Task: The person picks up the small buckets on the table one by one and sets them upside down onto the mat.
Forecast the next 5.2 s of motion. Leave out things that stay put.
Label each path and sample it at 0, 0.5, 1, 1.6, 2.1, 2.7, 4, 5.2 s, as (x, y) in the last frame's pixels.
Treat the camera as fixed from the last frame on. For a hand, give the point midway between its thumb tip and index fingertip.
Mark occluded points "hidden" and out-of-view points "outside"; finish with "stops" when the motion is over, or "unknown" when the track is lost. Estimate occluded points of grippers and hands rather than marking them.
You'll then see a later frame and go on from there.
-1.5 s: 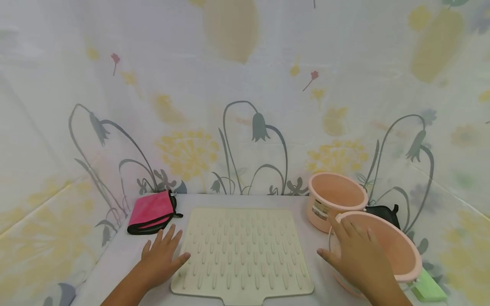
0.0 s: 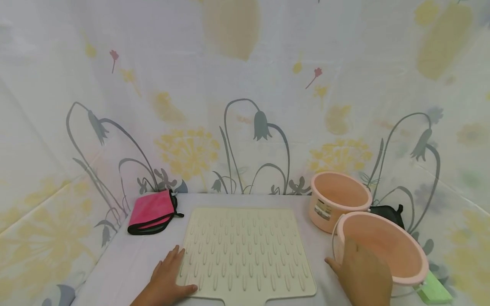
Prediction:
small pink plastic bucket: (378, 257) (376, 256) (375, 255) (375, 252) (359, 238) (328, 225) (283, 216) (267, 217)
right hand: (338, 257) (346, 254) (347, 257) (353, 250) (348, 249) (334, 242) (296, 231) (280, 226)

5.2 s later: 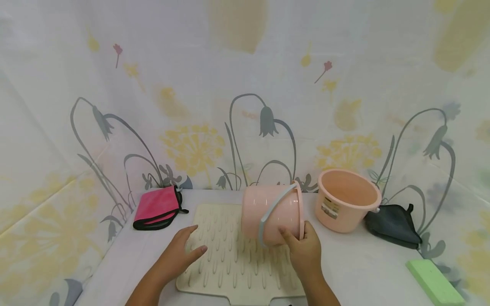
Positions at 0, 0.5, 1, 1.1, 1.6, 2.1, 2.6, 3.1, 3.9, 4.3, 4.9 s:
small pink plastic bucket: (273, 215) (270, 216) (265, 222) (264, 222) (262, 221) (256, 222) (245, 219) (235, 220) (211, 222) (202, 226) (206, 231)
left hand: (206, 234) (224, 206) (231, 200) (233, 202) (236, 203) (234, 205) (223, 204) (216, 205) (195, 205) (197, 204) (209, 206)
right hand: (286, 224) (284, 226) (280, 230) (279, 230) (276, 230) (271, 233) (282, 239) (296, 267) (312, 277) stops

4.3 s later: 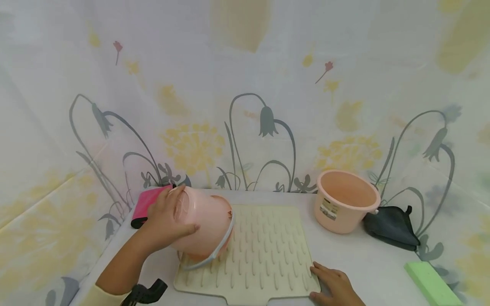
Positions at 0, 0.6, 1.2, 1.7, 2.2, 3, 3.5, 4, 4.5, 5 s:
small pink plastic bucket: (201, 225) (204, 230) (208, 233) (213, 233) (216, 232) stops
left hand: (195, 203) (208, 205) (223, 209) (232, 211) (236, 207) (238, 205) (217, 211) (197, 230) (201, 262) (197, 272)

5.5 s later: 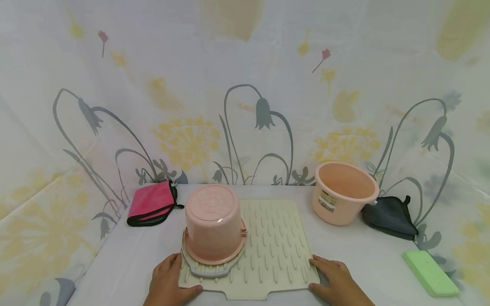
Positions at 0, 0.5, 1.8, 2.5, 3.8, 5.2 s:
small pink plastic bucket: (344, 194) (344, 194) (344, 194) (344, 194) (345, 201) (321, 218)
right hand: (308, 272) (313, 248) (340, 196) (342, 205) (344, 217) (337, 240)

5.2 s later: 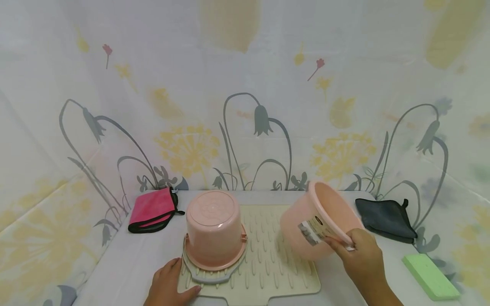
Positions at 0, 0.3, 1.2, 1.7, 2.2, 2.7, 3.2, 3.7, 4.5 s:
small pink plastic bucket: (320, 222) (313, 221) (305, 216) (305, 215) (297, 215) (294, 216) (291, 213) (274, 193) (278, 199)
left hand: (197, 271) (192, 257) (237, 236) (270, 218) (266, 207) (259, 202) (259, 200) (244, 184) (270, 179)
right hand: (336, 244) (331, 239) (328, 232) (329, 226) (323, 223) (319, 227) (316, 228) (307, 250) (309, 273)

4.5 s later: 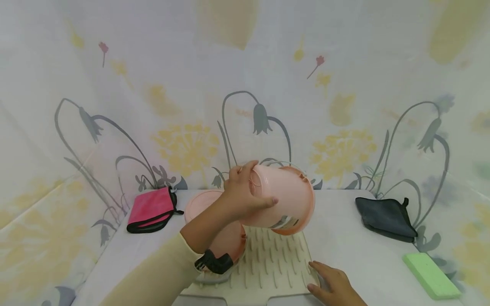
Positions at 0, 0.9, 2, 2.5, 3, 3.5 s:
small pink plastic bucket: (277, 199) (286, 227) (282, 226) stops
left hand: (269, 178) (298, 206) (306, 205) (305, 201) stops

